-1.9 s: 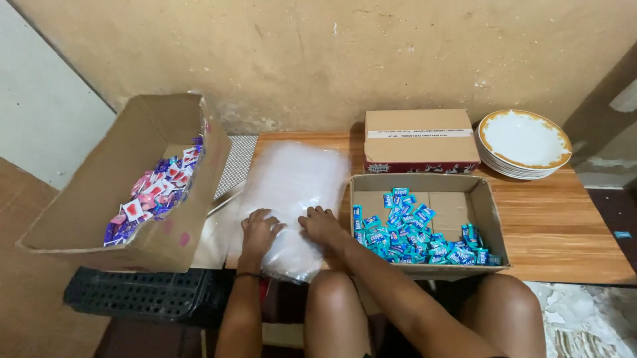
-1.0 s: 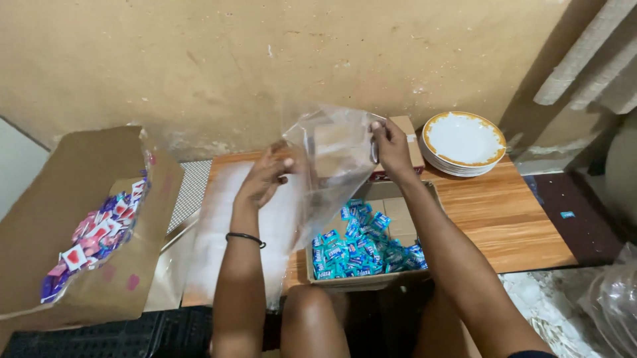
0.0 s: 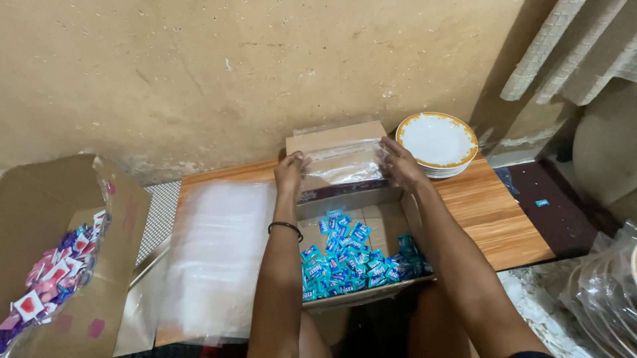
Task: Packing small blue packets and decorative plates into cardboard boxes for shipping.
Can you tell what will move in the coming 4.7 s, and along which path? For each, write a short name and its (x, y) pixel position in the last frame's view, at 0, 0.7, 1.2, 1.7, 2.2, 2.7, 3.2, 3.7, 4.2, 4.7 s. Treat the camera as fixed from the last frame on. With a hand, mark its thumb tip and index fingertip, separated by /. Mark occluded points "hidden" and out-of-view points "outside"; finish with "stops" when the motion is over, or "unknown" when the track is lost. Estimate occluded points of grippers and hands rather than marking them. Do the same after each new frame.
left hand: (302, 156)/(303, 151) (337, 184)/(325, 173) (342, 177)/(326, 159) (340, 171)/(315, 157) (330, 178)/(325, 161) (329, 183)/(324, 163) (361, 169)/(348, 148) (429, 162)/(396, 147) (421, 163)/(393, 155) (428, 157)/(397, 143)
right hand: (382, 161)/(380, 136) (365, 173)/(365, 165) (354, 167)/(356, 152) (354, 169)/(355, 158) (365, 163)/(365, 155) (369, 165)/(365, 154) (387, 155)/(387, 141) (458, 147)/(483, 134) (461, 153)/(471, 142) (474, 149)/(480, 138)

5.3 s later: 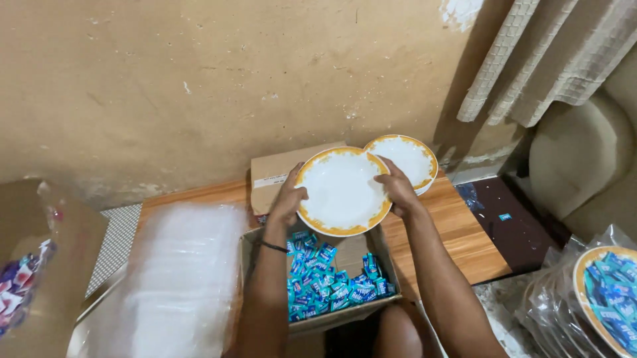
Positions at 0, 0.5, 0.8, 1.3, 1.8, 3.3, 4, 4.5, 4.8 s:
clear plastic bag: (284, 174) (298, 173) (300, 172) (298, 170) (295, 172) (285, 175) stops
white plate with gold rim: (343, 191) (307, 237) (310, 239) (310, 240) (302, 235) (291, 196) (289, 189) (290, 185) (289, 183)
left hand: (307, 197)/(302, 163) (261, 194)/(262, 183) (271, 196)/(274, 193) (270, 188)/(266, 187) (263, 192)/(262, 188) (252, 195)/(241, 186) (254, 197)/(254, 183) (258, 196)/(253, 178) (250, 200)/(243, 189)
right hand: (377, 176)/(376, 154) (337, 213)/(331, 192) (340, 216)/(334, 194) (339, 213)/(333, 192) (328, 209)/(328, 192) (326, 203)/(331, 184) (324, 196)/(329, 182) (322, 192)/(329, 181) (334, 187)/(327, 193)

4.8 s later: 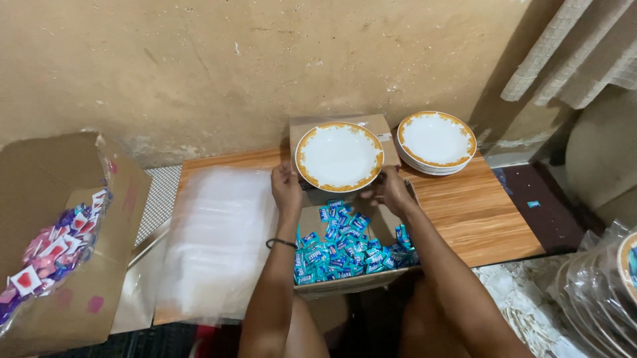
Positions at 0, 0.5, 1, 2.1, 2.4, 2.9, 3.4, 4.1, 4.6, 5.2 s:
small blue candy packets: hidden hidden hidden (361, 207) (364, 211) (367, 213) (372, 196) (342, 159) (338, 155) (338, 155)
small blue candy packets: hidden hidden hidden (329, 204) (328, 217) (330, 211) (324, 215) (324, 216) (320, 211) (344, 169)
left hand: (294, 173)/(286, 162) (335, 279)/(335, 223) (333, 242)/(337, 221) (337, 215)/(332, 218) (332, 227)/(323, 228) (332, 218)/(328, 215) (328, 222)/(324, 219) (327, 223)/(323, 217) (323, 217)/(320, 217) (335, 186)/(345, 172)
right hand: (378, 165)/(369, 171) (356, 257)/(370, 224) (350, 255)/(341, 223) (350, 216)/(352, 210) (357, 213)/(352, 209) (359, 216)/(354, 212) (365, 197)/(356, 195) (341, 177)/(336, 166) (347, 168)/(341, 158) (378, 199)/(374, 204)

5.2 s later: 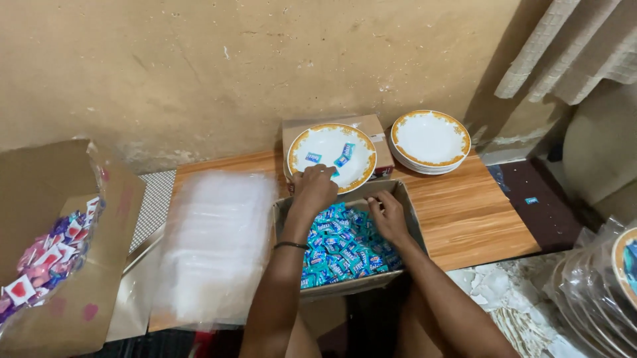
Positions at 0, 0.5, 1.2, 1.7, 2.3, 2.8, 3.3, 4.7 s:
small blue candy packets: (336, 166) (328, 146) stops
small blue candy packets: hidden hidden hidden (358, 220) (363, 213) (341, 174) (339, 150) (335, 146)
small blue candy packets: hidden hidden hidden hidden (315, 213) (317, 218) (321, 221) (325, 199)
left hand: (328, 183)/(337, 170) (353, 160)/(337, 151) (340, 253)/(327, 212) (325, 229)/(335, 217) (323, 214)/(322, 210) (315, 226)/(321, 211) (322, 228)/(326, 216) (323, 195)/(328, 189)
right hand: (370, 195)/(367, 200) (358, 210)/(357, 209) (345, 238)/(343, 216) (356, 226)/(350, 224) (361, 219)/(361, 220) (353, 172)/(343, 165) (334, 169)/(332, 158) (352, 243)/(351, 248)

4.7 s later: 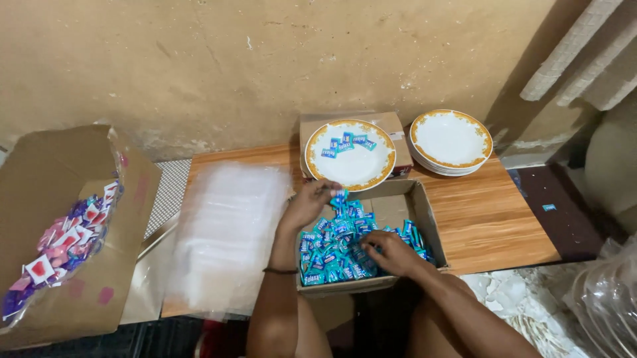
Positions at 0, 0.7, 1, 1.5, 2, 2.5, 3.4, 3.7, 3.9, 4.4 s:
small blue candy packets: (337, 197) (353, 146) (344, 140) (342, 147) (342, 147) (342, 147) hidden hidden hidden hidden
small blue candy packets: hidden hidden hidden hidden hidden (375, 216) (368, 171) (360, 168) (356, 152) (356, 148)
left hand: (336, 193)/(341, 187) (388, 164)/(366, 157) (379, 157)/(356, 149) (365, 197)/(362, 189) (351, 262)/(346, 228) (340, 223)/(334, 216) (330, 219)/(327, 212) (327, 215)/(328, 215) (325, 210)/(321, 207) (333, 220)/(331, 216)
right hand: (363, 243)/(361, 248) (362, 242)/(361, 248) (364, 242)/(362, 246) (377, 235)/(376, 224) (361, 257)/(354, 240) (370, 218)/(365, 224) (376, 179)/(369, 170) (364, 182)/(356, 177) (353, 173)/(350, 162) (359, 170)/(352, 161)

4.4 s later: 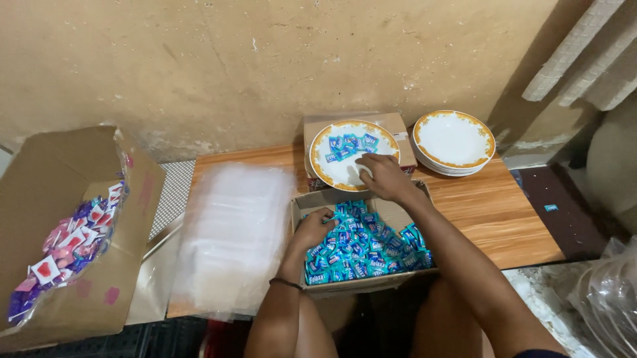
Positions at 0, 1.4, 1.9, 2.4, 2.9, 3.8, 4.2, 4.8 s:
small blue candy packets: (329, 219) (345, 156) (340, 159) (340, 159) (340, 159) (340, 159) (340, 159) hidden
small blue candy packets: hidden hidden hidden hidden (381, 219) (376, 226) (373, 162) (343, 169)
left hand: (336, 220)/(334, 216) (383, 177)/(366, 164) (353, 248)/(336, 215) (351, 239)/(353, 230) (339, 219)/(340, 213) (338, 229)/(338, 222) (341, 228)/(338, 225) (329, 220)/(334, 217)
right hand: (362, 171)/(354, 162) (374, 225)/(373, 225) (369, 238)/(377, 220) (371, 239)/(367, 235) (383, 213)/(380, 216) (376, 229)/(375, 228) (371, 168)/(371, 163) (342, 182)/(338, 175)

